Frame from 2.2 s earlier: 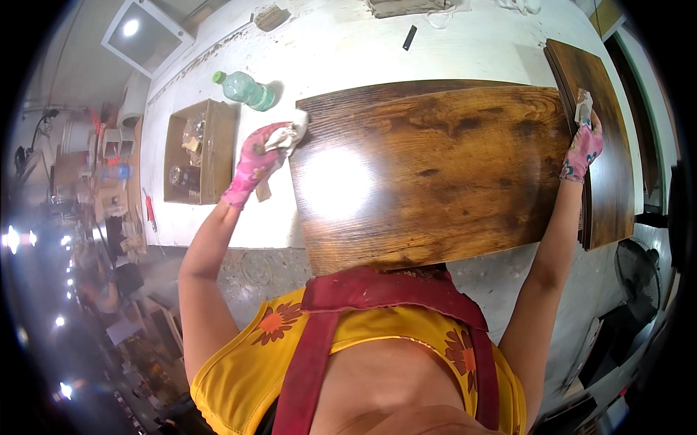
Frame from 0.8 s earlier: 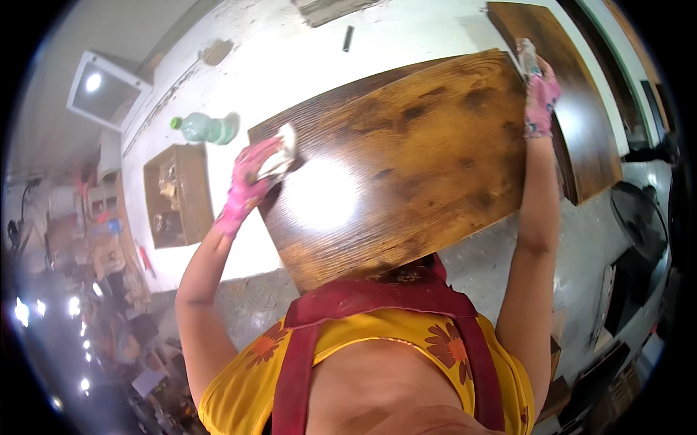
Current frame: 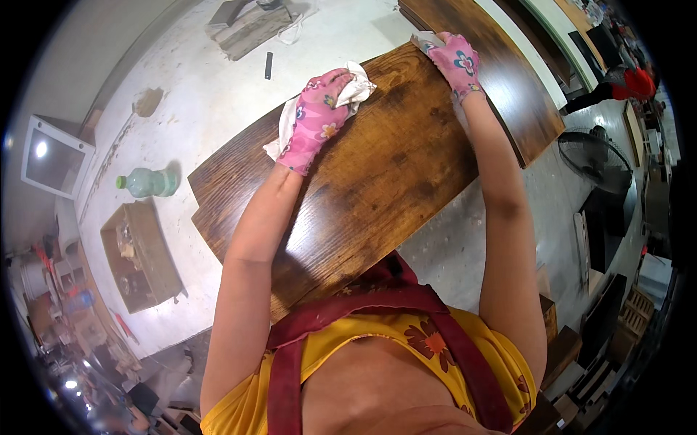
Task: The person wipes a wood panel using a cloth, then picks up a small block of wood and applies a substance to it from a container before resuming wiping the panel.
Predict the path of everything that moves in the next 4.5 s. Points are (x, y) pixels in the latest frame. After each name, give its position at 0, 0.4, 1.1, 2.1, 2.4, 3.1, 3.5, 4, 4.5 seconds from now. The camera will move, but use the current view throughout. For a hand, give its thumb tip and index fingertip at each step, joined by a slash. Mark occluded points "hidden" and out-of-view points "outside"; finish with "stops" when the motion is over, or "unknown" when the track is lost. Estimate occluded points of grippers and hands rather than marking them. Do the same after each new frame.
brown wood panel: (354, 174) (358, 173) (365, 170) (363, 166) (362, 165) (352, 165) (355, 163) (365, 164) (365, 168)
white cloth: (346, 92) (348, 91) (339, 89) (343, 90) (341, 87) (328, 86) (328, 85) (328, 86) (334, 99)
small sanding block: (426, 42) (475, 95) (504, 141) (465, 90) (521, 174) (497, 162) (502, 160) (499, 160) (434, 226)
left hand: (339, 104)/(352, 77) (342, 101)/(349, 76) (330, 98)/(341, 73) (339, 103)/(347, 76) (335, 97)/(342, 74) (327, 92)/(330, 70) (324, 95)/(328, 71) (326, 94)/(329, 72) (330, 107)/(340, 86)
right hand: (433, 51)/(441, 37) (478, 102)/(487, 89) (508, 149)/(515, 134) (469, 94)/(476, 84) (525, 183)/(531, 167) (488, 175)/(512, 155) (494, 172)/(514, 153) (493, 177)/(511, 152) (433, 244)/(449, 214)

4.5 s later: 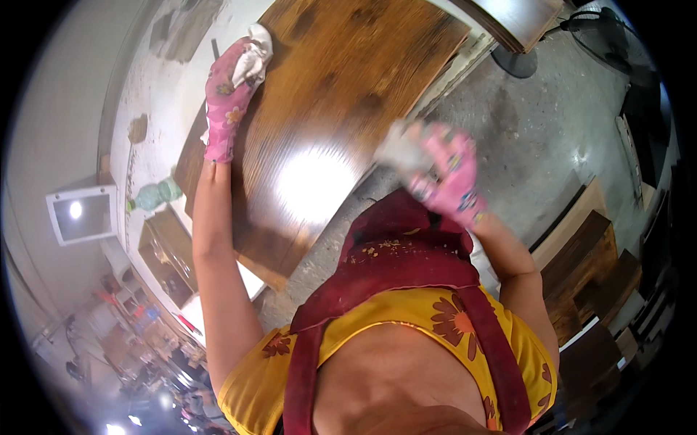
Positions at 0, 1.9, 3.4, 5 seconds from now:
brown wood panel: (316, 109) (275, 177) (309, 123) (300, 132)
white cloth: (252, 59) (242, 152) (437, 1) (343, 197)
small sanding block: (401, 150) (393, 187) (225, 91) (231, 85)
left hand: (253, 68)/(250, 45) (255, 162)/(239, 126) (238, 106)/(227, 83) (229, 97)/(219, 79)
right hand: (409, 172)/(414, 131) (390, 198)/(404, 160) (472, 19)/(471, 3) (371, 194)/(361, 167)

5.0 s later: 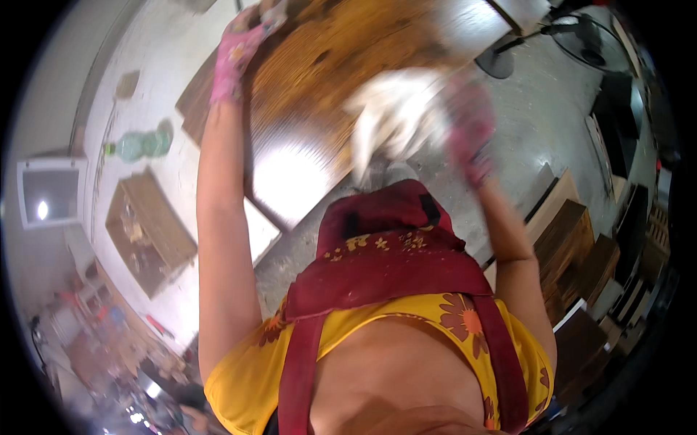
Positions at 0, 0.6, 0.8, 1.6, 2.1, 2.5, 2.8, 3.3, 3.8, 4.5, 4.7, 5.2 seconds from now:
brown wood panel: (332, 71) (345, 87) (347, 91) (341, 70) (331, 66) (342, 67) (336, 61) (331, 67) (312, 80) (324, 53) (321, 57) (328, 49)
white cloth: (397, 114) (323, 213) (388, 135) (366, 148) (495, 32) (448, 49) (512, 34) (330, 151) (418, 39) (321, 139) (412, 43) outside
small sanding block: (273, 13) hidden hidden (268, 6) (257, 7) (250, 14) (248, 12) (252, 8) (254, 10) (236, 10) (235, 15) (232, 16)
left hand: (272, 21)/(259, 9) (287, 14)/outside (294, 12)/outside (272, 22)/(263, 10) (263, 22)/(253, 11) (255, 29)/(246, 15) (255, 28)/(249, 14) (261, 23)/(248, 12) (261, 14)/(250, 7) (247, 23)/(236, 17) (244, 28)/(232, 20) (243, 26)/(230, 20)
right hand: (429, 109)/(419, 84) (364, 202)/(345, 189) (424, 130)/(402, 108) (397, 144)/(391, 125) (506, 37)/(505, 20) (447, 72)/(429, 45) (532, 17)/(529, 8) (356, 155)/(351, 128) (440, 45)/(421, 32) (344, 155)/(325, 144) (423, 47)/(405, 28) outside

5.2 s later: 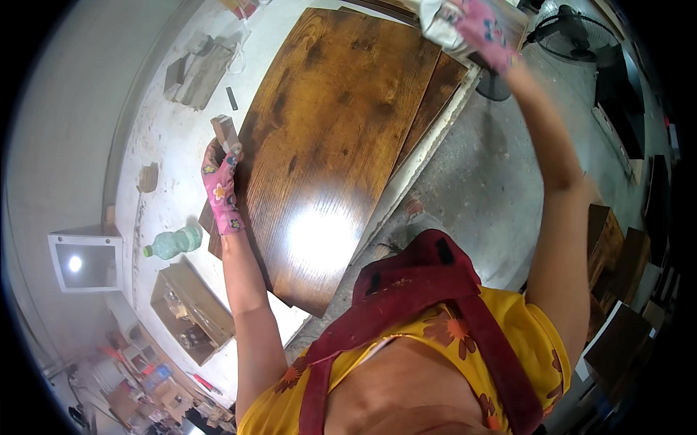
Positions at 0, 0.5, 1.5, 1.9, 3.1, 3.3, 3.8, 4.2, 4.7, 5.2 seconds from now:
brown wood panel: (321, 147) (330, 143) (332, 160) (328, 150) (320, 170) (323, 172) (259, 169) (301, 167) (316, 168) (316, 168)
white cloth: (442, 26) (434, 31) (270, 159) (362, 86) (310, 78) (319, 45) outside outside (465, 7) (248, 184)
small sanding block: (225, 132) (230, 131) (212, 132) (217, 133) (202, 292) (239, 302) (130, 302) (174, 364) (201, 281) (196, 243)
left hand: (238, 143)/(225, 133) (242, 144)/(230, 134) (223, 141)/(219, 135) (227, 142)/(219, 135) (221, 295)/(212, 287) (241, 308)/(240, 293) (139, 313)/(130, 295) (186, 380)/(168, 334) (209, 285)/(209, 266) (205, 247)/(208, 233)
right hand: (438, 55)/(423, 39) (422, 51)/(410, 33) (285, 172)/(271, 132) (374, 82)/(363, 68) (324, 74)/(320, 47) (329, 49)/(326, 22) outside outside (481, 8)/outside (250, 193)/(258, 168)

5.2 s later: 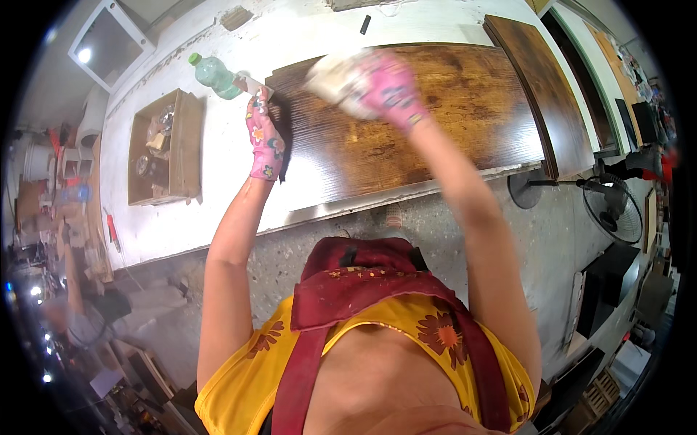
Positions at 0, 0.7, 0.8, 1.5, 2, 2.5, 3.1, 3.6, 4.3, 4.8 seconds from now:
white cloth: (341, 83) (466, 127) (354, 151) (472, 60) (319, 198) (397, 155) (385, 126) (398, 127) (412, 167) (414, 167)
small sanding block: (251, 86) (265, 83) (266, 82) (263, 87) (248, 86) (385, 83) (301, 181) (290, 174) (275, 71) (450, 46)
left hand: (259, 94)/(265, 90) (272, 96)/(269, 89) (278, 93)/(273, 87) (271, 107)/(271, 93) (263, 100)/(258, 95) (396, 117)/(370, 88) (386, 147)/(400, 134) (399, 174)/(406, 148) (414, 184)/(421, 146) (410, 190)/(427, 148)
right hand: (346, 87)/(362, 79) (460, 147)/(469, 131) (372, 183)/(367, 166) (453, 57)/(478, 45) (341, 198)/(329, 178) (391, 106)/(389, 77) (314, 189)/(293, 160) (298, 182)/(282, 160) (270, 76)/(286, 58) (435, 44)/(456, 42)

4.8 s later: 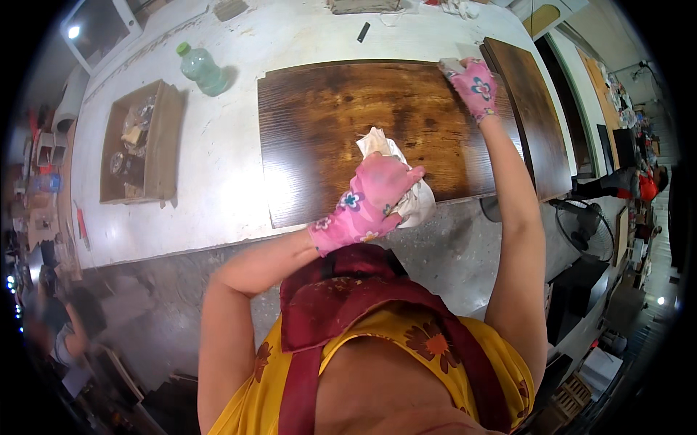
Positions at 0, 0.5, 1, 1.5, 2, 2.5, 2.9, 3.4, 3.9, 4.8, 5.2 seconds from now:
white cloth: (405, 190) (436, 175) (440, 172) (441, 172) (441, 172) (441, 170) (435, 157) (420, 113) (420, 114) (353, 116) (361, 118)
small sanding block: (451, 67) (467, 68) (495, 71) (510, 83) (510, 81) (508, 101) (527, 198) (512, 195) (530, 195) (452, 208) (277, 239)
left hand: (400, 213)/(422, 174) (441, 177)/(447, 152) (439, 172)/(454, 149) (437, 174)/(457, 150) (437, 177)/(456, 149) (437, 170)/(455, 148) (438, 155)/(445, 130) (416, 104)/(432, 82) (423, 107)/(433, 87) (359, 110)/(374, 92) (353, 107)/(376, 92)
right hand: (437, 64)/(457, 64) (466, 68)/(476, 68) (495, 72)/(506, 72) (505, 81)/(517, 81) (512, 86)/(518, 83) (511, 110)/(518, 105) (527, 197)/(535, 195) (501, 200)/(521, 195) (523, 197)/(539, 194) (437, 220)/(460, 202) (282, 259)/(280, 234)

